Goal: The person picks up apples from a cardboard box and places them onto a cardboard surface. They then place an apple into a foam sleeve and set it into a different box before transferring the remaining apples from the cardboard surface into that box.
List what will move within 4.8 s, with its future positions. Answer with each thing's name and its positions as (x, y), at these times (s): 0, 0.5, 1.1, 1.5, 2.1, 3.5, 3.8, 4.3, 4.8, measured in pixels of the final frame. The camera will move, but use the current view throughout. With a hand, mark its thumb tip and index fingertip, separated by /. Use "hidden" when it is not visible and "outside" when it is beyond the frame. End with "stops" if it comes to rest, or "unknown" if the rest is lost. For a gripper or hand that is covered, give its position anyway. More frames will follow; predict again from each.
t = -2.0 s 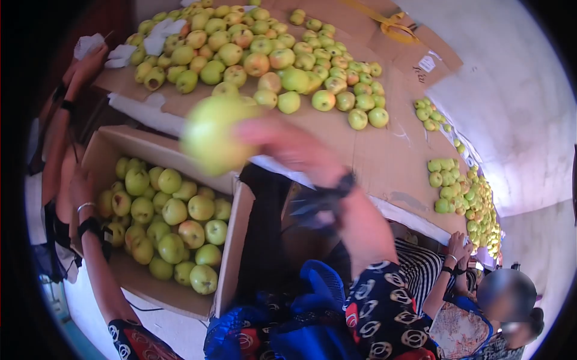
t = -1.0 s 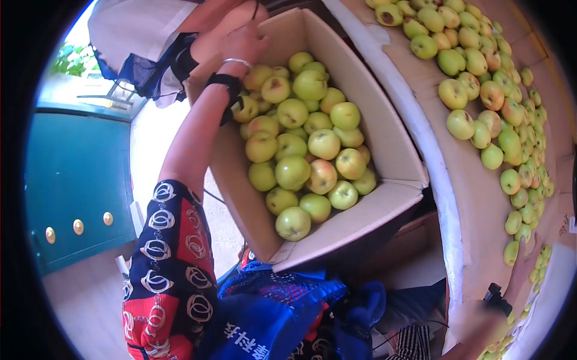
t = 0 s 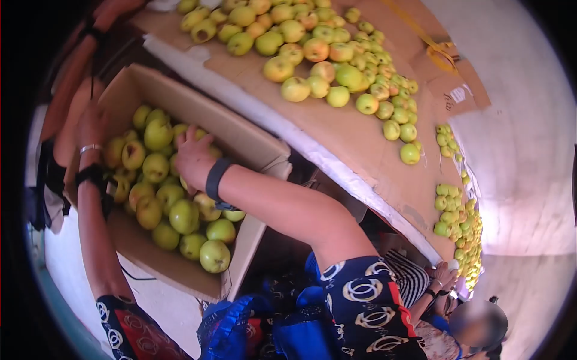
pale yellow-green apple: (183, 166) (370, 128) (393, 139) (398, 136) (358, 157) hidden hidden hidden hidden
yellow-green apple: (207, 155) (399, 114) (420, 146) (420, 148) hidden hidden hidden hidden hidden
glossy green apple: (184, 216) (184, 216) (184, 216) (184, 216) (184, 216) (370, 146) (369, 121) (366, 115) (366, 115)
red-blushed apple: (206, 206) (206, 206) (206, 206) (206, 206) (206, 206) (391, 140) (388, 123) (391, 123) (396, 122)
right hand: (195, 191)/(188, 160) (363, 153)/(377, 125) (387, 147)/(407, 134) (392, 142)/(408, 129) (185, 233)/(190, 193) (365, 153)/(382, 136) (366, 126)/(384, 114) (217, 155)/(208, 117) (138, 227)/(153, 195)

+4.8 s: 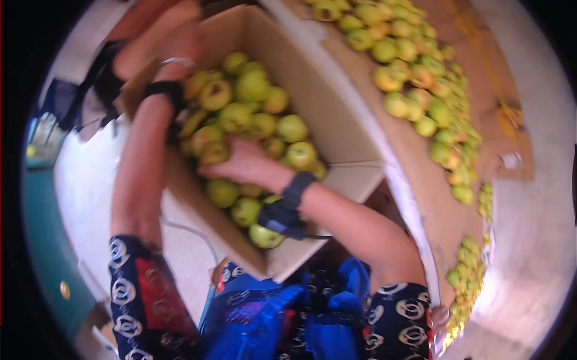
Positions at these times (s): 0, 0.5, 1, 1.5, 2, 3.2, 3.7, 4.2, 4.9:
yellow apple with pink blush: (214, 156) (353, 127) (474, 156) (466, 101) hidden hidden hidden hidden hidden
green apple: (242, 157) (326, 148) (463, 158) (467, 92) hidden hidden hidden hidden hidden
large bright green apple: (252, 86) (252, 86) (252, 86) (252, 86) (250, 77) (460, 131) (457, 102) hidden hidden
green apple with red blush: (207, 139) (207, 139) (207, 139) (207, 139) (207, 139) (207, 139) (207, 139) (208, 143) (207, 124)
right hand: (204, 172)/(227, 145) (405, 151)/(354, 117) (469, 162)/(479, 150) (457, 101)/(469, 88) (240, 131)/(230, 99) (456, 142)/(471, 128) (452, 100)/(464, 84) (215, 178)/(200, 139) (209, 143)/(209, 106)

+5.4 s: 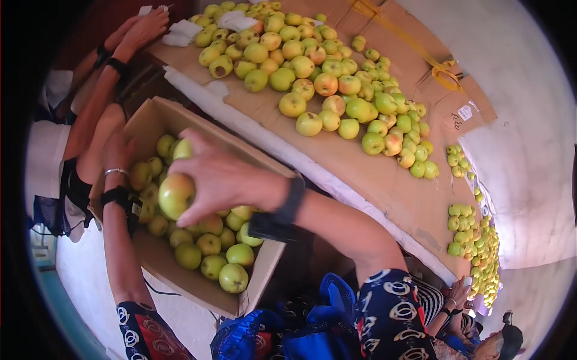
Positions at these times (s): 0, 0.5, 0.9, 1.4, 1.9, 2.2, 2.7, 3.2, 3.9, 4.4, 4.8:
green apple with red blush: (178, 195) (415, 128) (405, 118) hidden hidden hidden hidden hidden hidden hidden hidden
yellow apple with dark spot: (186, 151) (426, 132) hidden hidden hidden hidden hidden hidden hidden hidden hidden
round green apple: (188, 256) (188, 256) (188, 256) (188, 256) (188, 256) (188, 256) (188, 256) (186, 255) (201, 194) (213, 213) (211, 208)
light green apple: (228, 184) (228, 184) (228, 184) (228, 184) (228, 184) (228, 184) (228, 184) (228, 184) (229, 187) (229, 188) (296, 179)
left hand: (131, 140)/(121, 124) (132, 141)/(122, 126) (134, 140)/(122, 126) (131, 139)/(124, 133) (134, 139)/(123, 135) (134, 139)/(124, 135) (133, 141)/(123, 136) (132, 138)/(123, 134) (131, 138)/(123, 131) (122, 129)/(120, 128) (123, 128)/(121, 130)
right hand: (190, 226)/(176, 177) (412, 130)/(413, 126) (404, 126)/(414, 113) (195, 262)/(188, 231) (190, 269)/(197, 242) (194, 275)/(195, 242) (191, 271)/(199, 252) (197, 268)/(177, 241) (201, 212)/(208, 184) (216, 230)/(223, 188) (210, 221)/(224, 189)

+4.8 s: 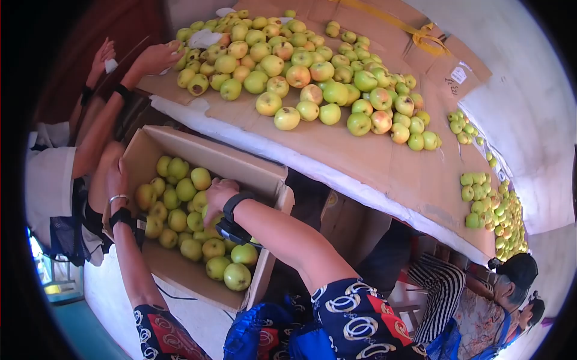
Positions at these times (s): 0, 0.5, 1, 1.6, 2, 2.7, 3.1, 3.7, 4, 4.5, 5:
round green apple: (212, 215) (366, 145) (414, 158) (384, 146) (386, 143) (386, 143) (386, 143) hidden hidden hidden hidden
light green apple: (273, 174) (382, 135) (426, 151) (413, 149) (404, 147) (404, 147) (404, 147) hidden hidden hidden hidden
pale green apple: (252, 232) (252, 232) (252, 232) (252, 232) (249, 235) (203, 218) (354, 164) (340, 127) stops
yellow apple with orange blush: (241, 208) (241, 208) (241, 208) (241, 208) (237, 203) (207, 181) (376, 162) (370, 127) (372, 136) (367, 136) (370, 141)
left hand: (121, 159)/(121, 161) (120, 159)/(119, 158) (121, 165)/(118, 159) (122, 158)/(122, 161) (129, 164)/(123, 160) (129, 165)/(121, 155) (129, 169)/(119, 156) (131, 164)/(122, 156) (132, 166)/(122, 158) (132, 165)/(122, 160) (111, 154)/(103, 149)
right hand: (209, 227)/(219, 196) (377, 154)/(373, 131) (405, 166)/(422, 153) (349, 145)/(359, 112) (245, 237)/(229, 223) (215, 235)/(198, 200) (349, 175)/(364, 153) (329, 134)/(362, 116) (339, 147)/(357, 118) (338, 144)/(353, 116) (232, 283)/(203, 271)

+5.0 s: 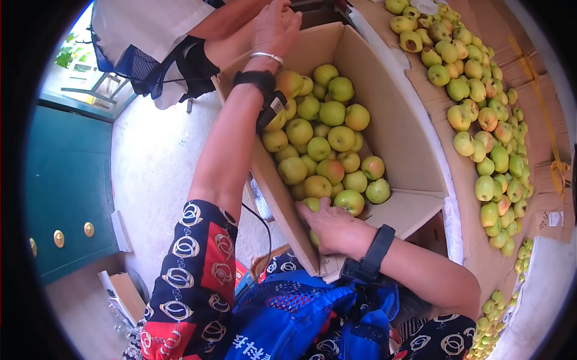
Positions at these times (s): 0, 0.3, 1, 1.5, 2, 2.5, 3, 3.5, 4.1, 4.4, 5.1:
large pale green apple: (320, 236) (319, 235) (506, 225) (513, 217) hidden hidden hidden hidden hidden hidden hidden
olive-green apple: (310, 208) (310, 209) (518, 219) (521, 210) hidden hidden hidden hidden hidden hidden hidden
yellow-orange apple: (288, 84) (288, 84) (288, 84) (288, 84) (288, 84) (288, 84) (291, 79) (496, 167) (498, 282) (505, 267) (510, 257)
blemished yellow apple: (282, 113) (282, 113) (282, 113) (282, 113) (282, 113) (328, 118) (404, 133) (494, 166) (494, 263) (502, 258) (500, 259)
left hand: (300, 16)/(293, 4) (294, 19)/(291, 17) (297, 27)/(294, 24) (298, 44)/(293, 32) (306, 38)/(299, 25) (261, 19)/(264, 11) (268, 12)/(267, 9) (272, 21)/(269, 17) (278, 28)/(277, 24) (282, 28)/(281, 24) (270, 27)/(269, 25)
right hand: (327, 240)/(304, 205) (322, 243)/(302, 201) (518, 225)/(523, 211) (518, 209)/(524, 209) (524, 198)/(534, 196) (289, 139)/(281, 99) (282, 128)/(277, 95) (505, 210)/(496, 155) (500, 290)/(497, 264) (508, 266)/(504, 263) (496, 255)/(515, 260)

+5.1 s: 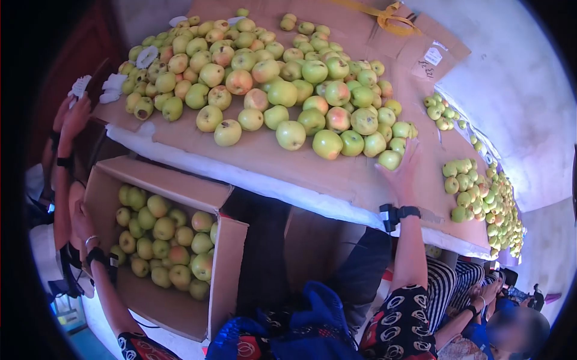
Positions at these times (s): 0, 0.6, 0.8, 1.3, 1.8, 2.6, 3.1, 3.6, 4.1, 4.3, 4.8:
yellow apple: (180, 275) (180, 275) (180, 275) (179, 274) (202, 283) (155, 228) (406, 123) hidden hidden hidden hidden
green apple with red patch: (203, 266) (203, 266) (203, 266) (202, 265) (213, 263) (172, 215) (423, 130) hidden hidden hidden hidden
left hand: (80, 202)/(80, 198) (83, 202)/(83, 200) (80, 198)/(76, 192) (86, 196)/(83, 191) (88, 197)/(84, 192) (90, 200)/(85, 191) (90, 201)/(85, 193) (93, 199)/(84, 192) (94, 201)/(85, 194) (94, 200)/(85, 193) (95, 199)/(88, 189)
right hand: (380, 162)/(410, 141) (390, 155)/(403, 135) (335, 147)/(339, 114) (173, 292)/(169, 266) (191, 295)/(197, 277) (150, 243)/(142, 224) (407, 126)/(416, 126) (372, 102)/(380, 87) (143, 232)/(139, 211) (147, 229)/(146, 205) (141, 239)/(140, 211)

